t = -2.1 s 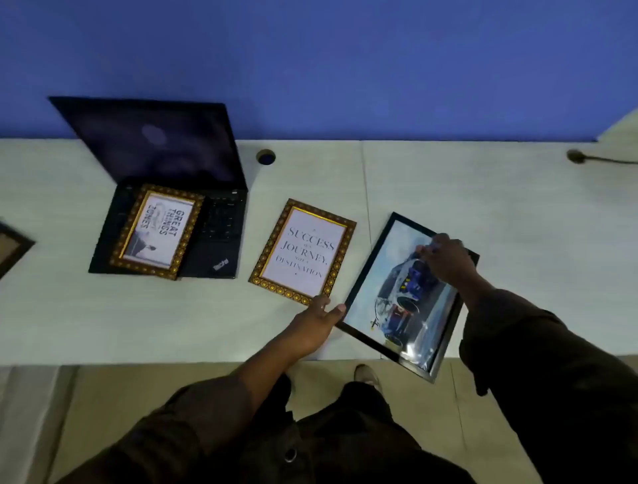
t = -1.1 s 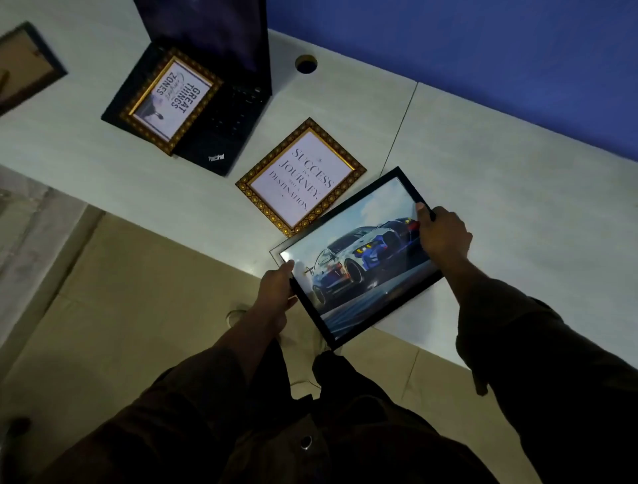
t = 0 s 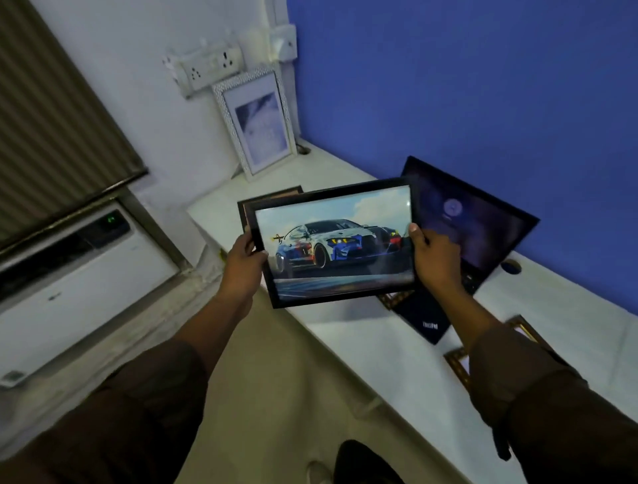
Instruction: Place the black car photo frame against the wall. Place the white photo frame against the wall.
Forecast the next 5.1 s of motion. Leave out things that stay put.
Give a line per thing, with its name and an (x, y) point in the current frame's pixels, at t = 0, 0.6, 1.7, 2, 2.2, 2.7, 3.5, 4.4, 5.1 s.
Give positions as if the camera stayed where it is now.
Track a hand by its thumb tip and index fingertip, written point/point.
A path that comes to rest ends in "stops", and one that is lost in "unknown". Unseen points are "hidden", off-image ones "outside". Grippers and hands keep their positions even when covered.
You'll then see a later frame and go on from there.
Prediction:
black car photo frame: (334, 242) (303, 151) (360, 143) (365, 146) (366, 145) (365, 143) (372, 144) stops
white patterned 'Small Steps' photo frame: (257, 122) (257, 122) (257, 122) (257, 122) (257, 122) (257, 122) (260, 123) (268, 120) (334, 131)
left hand: (264, 258)/(261, 233) (247, 153)/(240, 128) (329, 128)/(330, 115) (332, 132)/(333, 117) (335, 131)/(334, 117) (328, 136)/(318, 132) (234, 145)/(227, 145) (233, 117)/(228, 124) (339, 99)/(333, 99)
right hand: (416, 224)/(412, 243) (366, 146)/(364, 169) (384, 148)/(389, 162) (388, 150)/(396, 160) (389, 148)/(399, 157) (372, 164)/(385, 175) (285, 123)/(293, 124) (289, 123)/(290, 126) (382, 107)/(391, 101)

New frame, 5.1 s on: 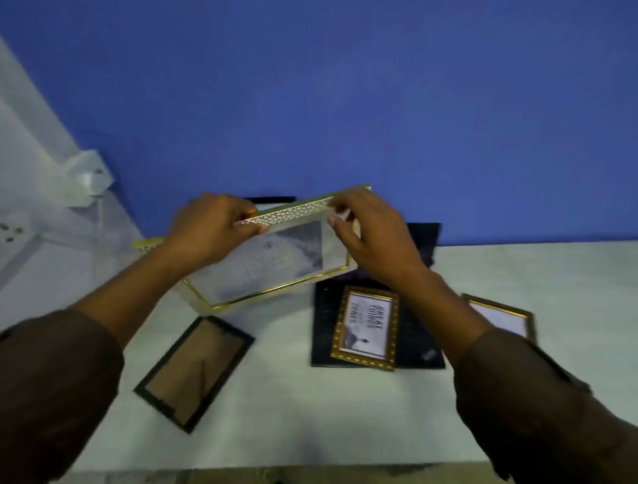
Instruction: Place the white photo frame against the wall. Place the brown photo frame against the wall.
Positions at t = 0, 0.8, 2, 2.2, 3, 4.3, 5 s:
white patterned 'Small Steps' photo frame: (267, 254) (503, 230) (492, 195) (485, 206) (477, 223) stops
brown-gold 'Success is a Journey' photo frame: (500, 317) (500, 317) (500, 317) (500, 317) (500, 317) (515, 345) (371, 381)
left hand: (266, 225)/(254, 226) (486, 227)/(478, 216) (471, 210)/(469, 213) (462, 217)/(459, 219) (474, 259)/(458, 253) (474, 350)/(475, 349) (330, 414)/(331, 411)
right hand: (333, 216)/(332, 206) (547, 210)/(560, 223) (552, 202)/(542, 214) (538, 216)/(529, 224) (536, 246)/(536, 249) (549, 326)/(542, 338) (402, 337)/(394, 349)

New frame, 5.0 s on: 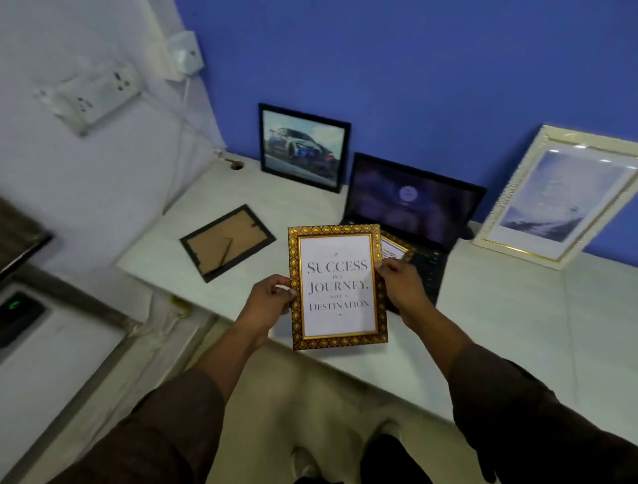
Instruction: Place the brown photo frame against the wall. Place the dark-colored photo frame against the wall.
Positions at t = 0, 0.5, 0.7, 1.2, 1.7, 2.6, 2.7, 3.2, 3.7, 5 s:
brown-gold 'Success is a Journey' photo frame: (337, 286) (261, 249) (244, 231) (218, 201) (185, 175) stops
dark 'Stay Focused' photo frame: (227, 242) (227, 242) (227, 242) (227, 242) (227, 242) (227, 242) (227, 242) (248, 270) (244, 259) (278, 217)
left hand: (292, 293)/(294, 292) (217, 263)/(220, 261) (201, 244)/(204, 242) (182, 215)/(185, 215) (154, 189)/(155, 187) (152, 187)/(152, 188) (154, 189)/(152, 189) (180, 233)/(175, 242) (191, 239)/(188, 241) (243, 214)/(246, 200)
right hand: (380, 264)/(369, 271) (295, 219)/(288, 230) (275, 201)/(269, 213) (241, 170)/(238, 177) (203, 147)/(204, 150) (202, 153)/(204, 149) (205, 160)/(208, 155) (246, 212)/(257, 208) (242, 209)/(244, 218) (306, 183)/(294, 198)

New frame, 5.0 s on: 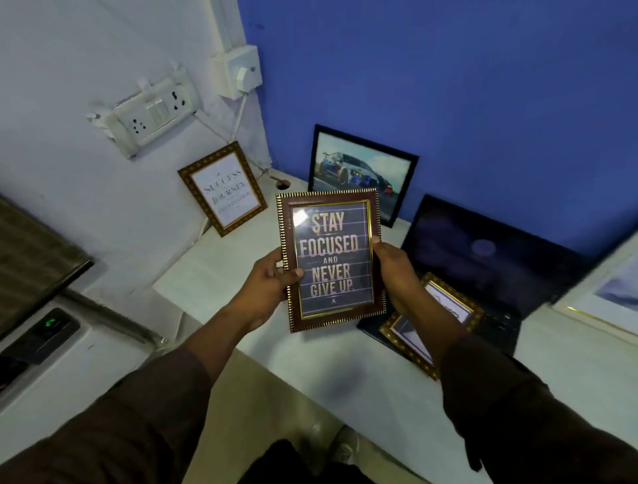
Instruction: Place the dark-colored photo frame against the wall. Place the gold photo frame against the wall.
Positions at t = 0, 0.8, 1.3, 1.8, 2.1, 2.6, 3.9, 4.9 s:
dark 'Stay Focused' photo frame: (331, 259) (520, 386) outside outside outside outside outside outside
gold 'Great Things' photo frame: (434, 324) (434, 324) (434, 324) (434, 324) (434, 324) (434, 324) (433, 323) (404, 303)
left hand: (302, 271)/(305, 251) (452, 305)/(480, 331) (612, 344)/(636, 383) outside outside outside (419, 313)/(418, 320) (372, 257)/(364, 250)
right hand: (376, 237)/(358, 250) (586, 387)/(548, 383) outside outside outside outside (451, 345)/(444, 349) (467, 305)/(453, 303)

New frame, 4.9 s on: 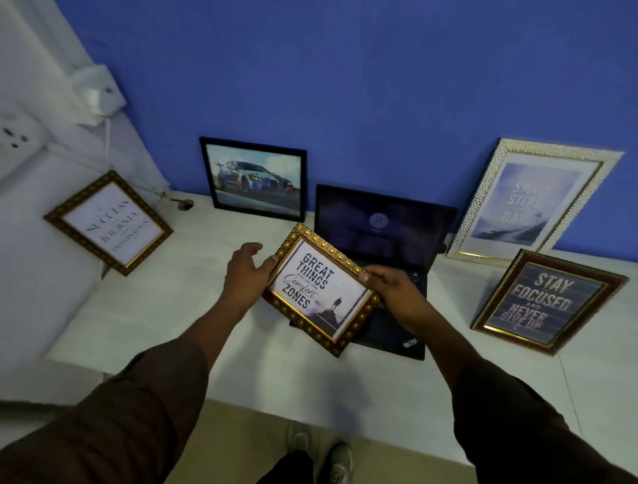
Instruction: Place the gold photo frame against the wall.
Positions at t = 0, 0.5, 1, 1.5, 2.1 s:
gold 'Great Things' photo frame: (319, 289) (252, 275) (209, 255) stops
left hand: (273, 255)/(266, 251) (174, 279)/(204, 283) (130, 238)/(180, 246) (139, 235)/(175, 239) (138, 226)/(169, 233)
right hand: (363, 275)/(353, 277) (287, 249)/(275, 257) (225, 209)/(216, 224) (210, 208)/(206, 224) (228, 201)/(218, 223)

